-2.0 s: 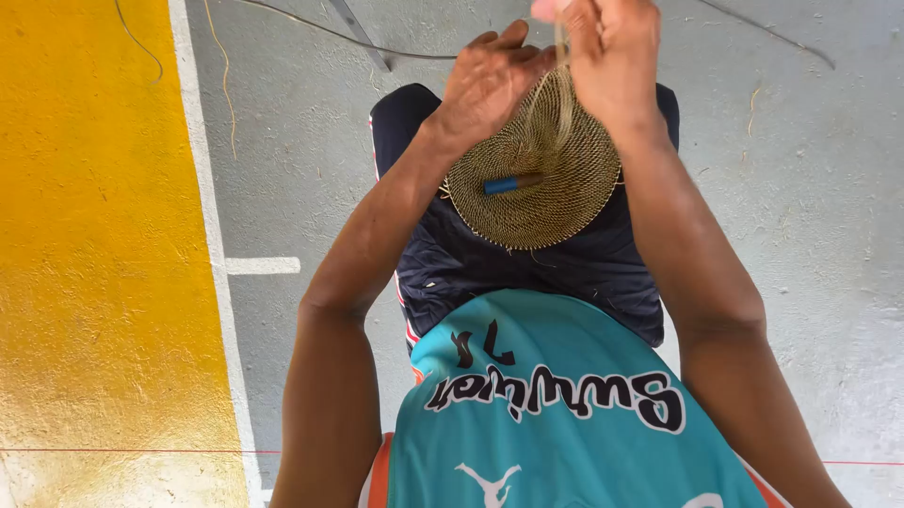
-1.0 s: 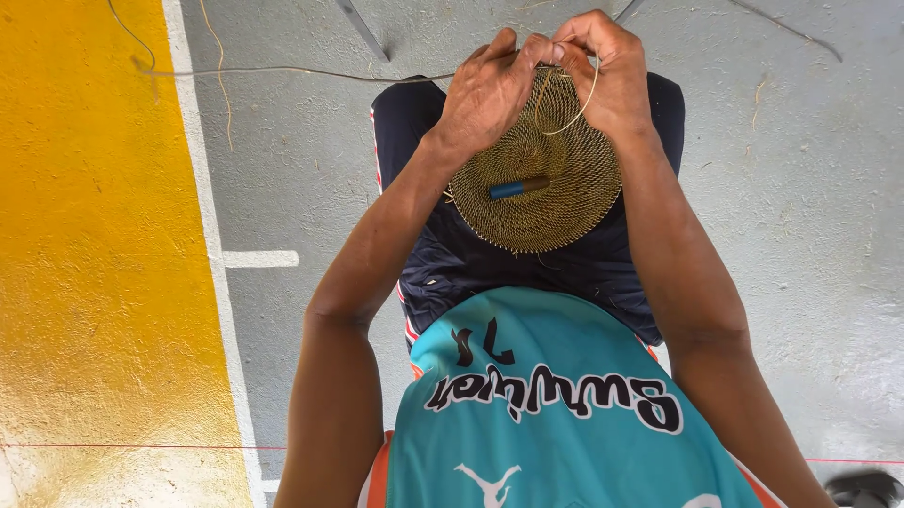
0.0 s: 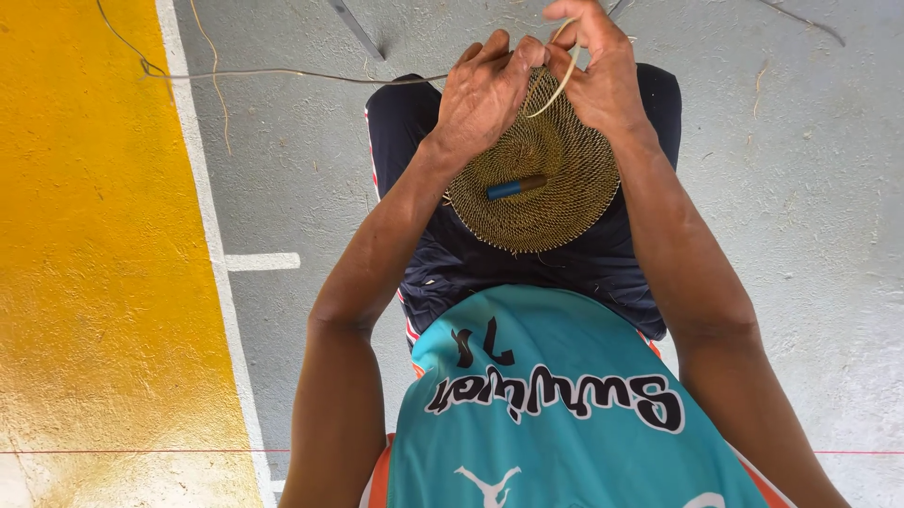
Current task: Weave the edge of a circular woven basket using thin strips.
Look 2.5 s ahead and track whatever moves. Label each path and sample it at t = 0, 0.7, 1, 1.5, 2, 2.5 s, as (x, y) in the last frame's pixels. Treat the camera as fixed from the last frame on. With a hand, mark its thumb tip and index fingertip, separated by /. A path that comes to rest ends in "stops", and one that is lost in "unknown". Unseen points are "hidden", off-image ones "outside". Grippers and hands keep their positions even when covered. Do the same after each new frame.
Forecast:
thin pale weaving strip: (571, 68) (586, 43) (574, 47) (553, 44) stops
long dark core strip: (290, 72) (293, 71) (286, 77) (306, 92) stops
left hand: (525, 65)/(532, 51) (534, 64)/(528, 62) (534, 66)/(529, 58) (526, 68)/(545, 49) (531, 73)/(548, 51) (537, 78)/(547, 48)
right hand: (537, 48)/(550, 21) (552, 72)/(561, 66) (561, 37)/(567, 41) (551, 87)/(546, 85) (534, 92)/(533, 88) (523, 100)/(519, 95)

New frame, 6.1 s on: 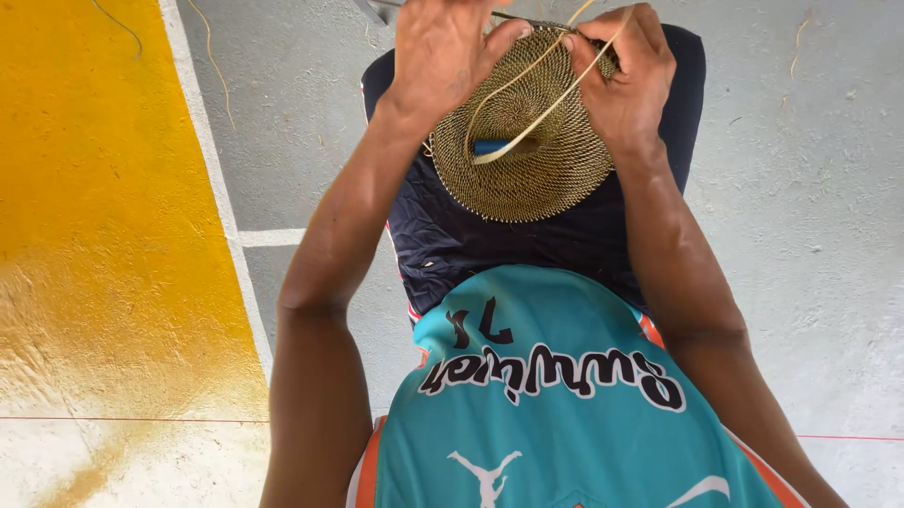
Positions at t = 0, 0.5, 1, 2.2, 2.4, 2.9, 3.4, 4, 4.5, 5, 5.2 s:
thin pale weaving strip: (544, 113) (579, 187) (555, 142) (564, 39) (599, 2) (519, 113) (574, 63) (595, 84) (604, 53) (600, 72) (607, 64)
long dark core strip: hidden (247, 61) (276, 58) (276, 30) (296, 44) (290, 43) (277, 46) (282, 54) (282, 53) (301, 52) (299, 50)
right hand: (566, 38)/(584, 36) (564, 53)/(576, 52) (558, 46)/(567, 42) (566, 50)/(563, 43) (559, 37)/(554, 31) (437, 248)/(430, 245) outside (555, 5)/(555, 6) (552, 11)/(552, 15) (621, 14)/outside (595, 38)/(609, 24)

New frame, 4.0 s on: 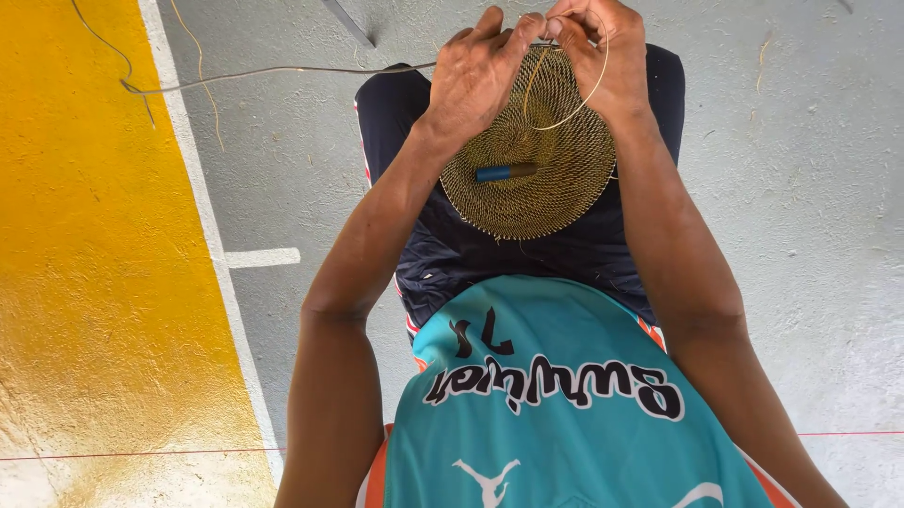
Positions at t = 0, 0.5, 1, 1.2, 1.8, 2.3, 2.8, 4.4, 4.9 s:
thin pale weaving strip: (588, 96) (595, 67) (592, 85) (598, 77) (579, 55) (539, 83) (651, 23) (586, 12) (569, 5)
long dark core strip: (280, 68) (279, 67) (298, 66) (296, 65) (292, 56) (307, 72) (298, 79) (285, 64) (281, 64)
left hand: (518, 42)/(534, 12) (519, 42)/(528, 19) (530, 43)/(530, 35) (537, 46)/(535, 39) (528, 51)/(555, 35) (531, 48)/(547, 39) (537, 55)/(563, 33) (536, 56)/(569, 36) (529, 40)/(556, 18)
right hand: (547, 21)/(547, 22) (544, 27)/(544, 31) (611, 30)/(617, 13) (586, 53)/(599, 39) (564, 14)/(569, 17) (518, 129)/(504, 127) (586, 33)/(589, 27) unknown

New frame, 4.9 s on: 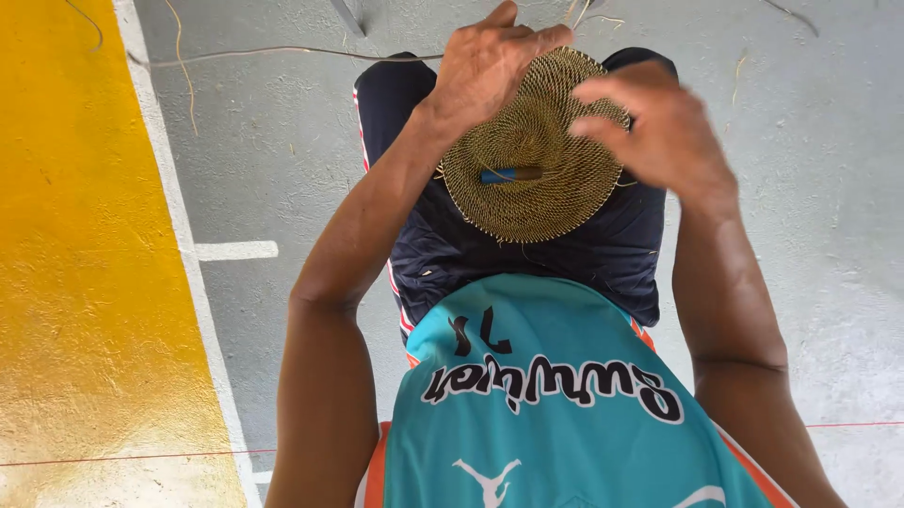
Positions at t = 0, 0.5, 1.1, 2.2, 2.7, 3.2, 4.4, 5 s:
round woven basket: (534, 145) (537, 155) (535, 153) (552, 163) (541, 157) (537, 157) (534, 175) (535, 174)
thin pale weaving strip: (576, 14) (586, 34) (583, 29) (590, 23) (572, 16) (570, 15) (557, 71) (557, 72)
long dark core strip: (282, 49) (289, 60) (303, 65) (391, 43) (306, 43) (312, 50) (342, 84) (345, 80)
left hand: (535, 45)/(563, 26) (542, 59)/(558, 28) (543, 56)/(543, 50) (580, 84)/(583, 62) (565, 57)/(562, 48) (562, 47)/(561, 52) (546, 80)/(545, 104) (548, 76)/(544, 103)
right hand: (578, 125)/(585, 84) (564, 40)/(566, 45) (575, 82)/(574, 76) outside unknown

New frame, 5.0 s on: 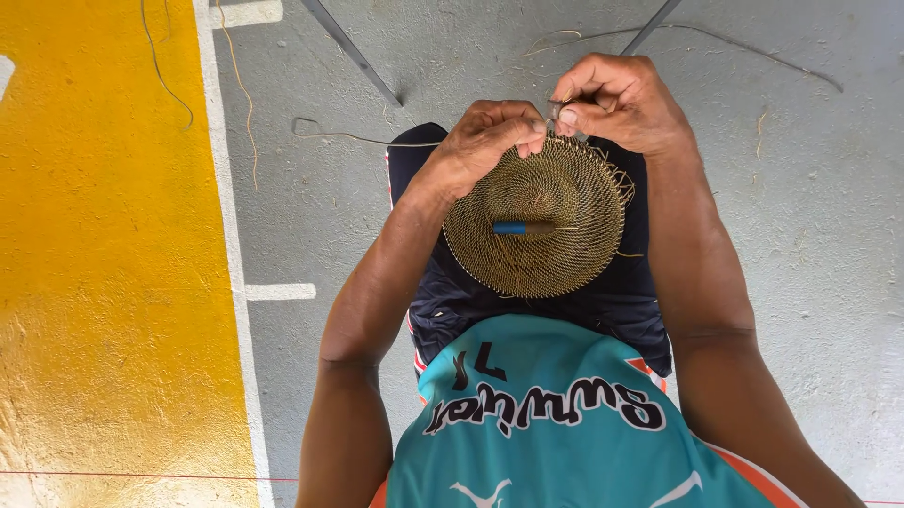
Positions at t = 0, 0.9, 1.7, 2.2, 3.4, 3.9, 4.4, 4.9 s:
round woven basket: (534, 213) (532, 193) (529, 190) (534, 185) (522, 185) stops
thin pale weaving strip: (549, 121) (550, 98) (549, 80) (548, 59) (530, 122) (529, 121) (567, 79) (552, 97)
long dark core strip: (360, 138) (336, 152) (327, 192) (334, 152) (315, 162) (307, 158) (291, 137) (306, 141)
small metal knife: (564, 120) (601, 147) hidden hidden hidden hidden hidden hidden
left hand: (541, 126)/(540, 148) (549, 103)/(540, 118) (540, 98)/(536, 110) (536, 80)/(536, 94) (519, 119)/(484, 108) (512, 106)/(508, 93) (505, 108)/(521, 92) (513, 105)/(514, 97)

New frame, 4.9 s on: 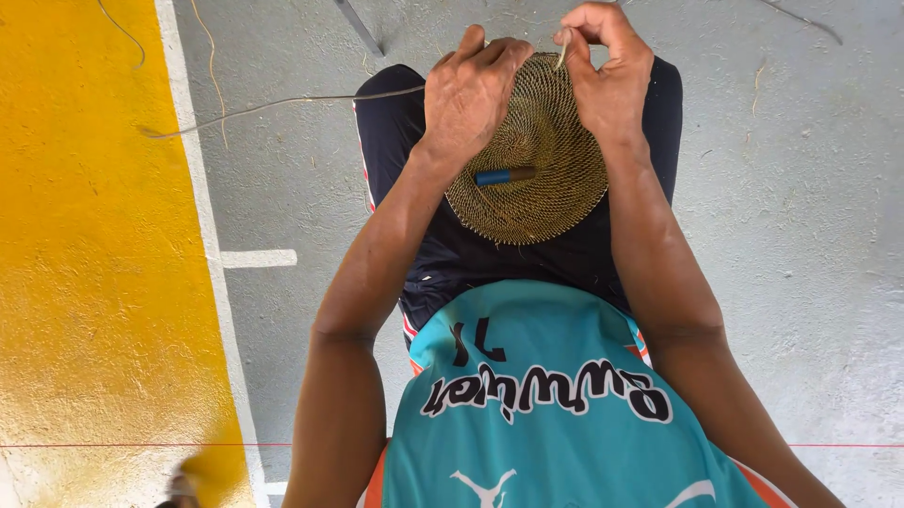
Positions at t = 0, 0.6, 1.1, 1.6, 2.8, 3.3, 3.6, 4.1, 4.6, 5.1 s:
thin pale weaving strip: (564, 51) (572, 54) (572, 55) (571, 53) (560, 39) (554, 47) (551, 43) (538, 74) stops
long dark core strip: (282, 100) (275, 99) (275, 99) (275, 94) (279, 91) (287, 103) (283, 99) (275, 93) (275, 95) (243, 89)
right hand: (563, 29)/(564, 24) (552, 46)/(552, 44) (552, 47)/(552, 46) (551, 46)/(551, 47) (564, 49)/(564, 21) (545, 62)/(552, 50) (546, 76)/(556, 72) (524, 117)/(531, 128) (547, 62)/(554, 62) (539, 68)/(543, 70)

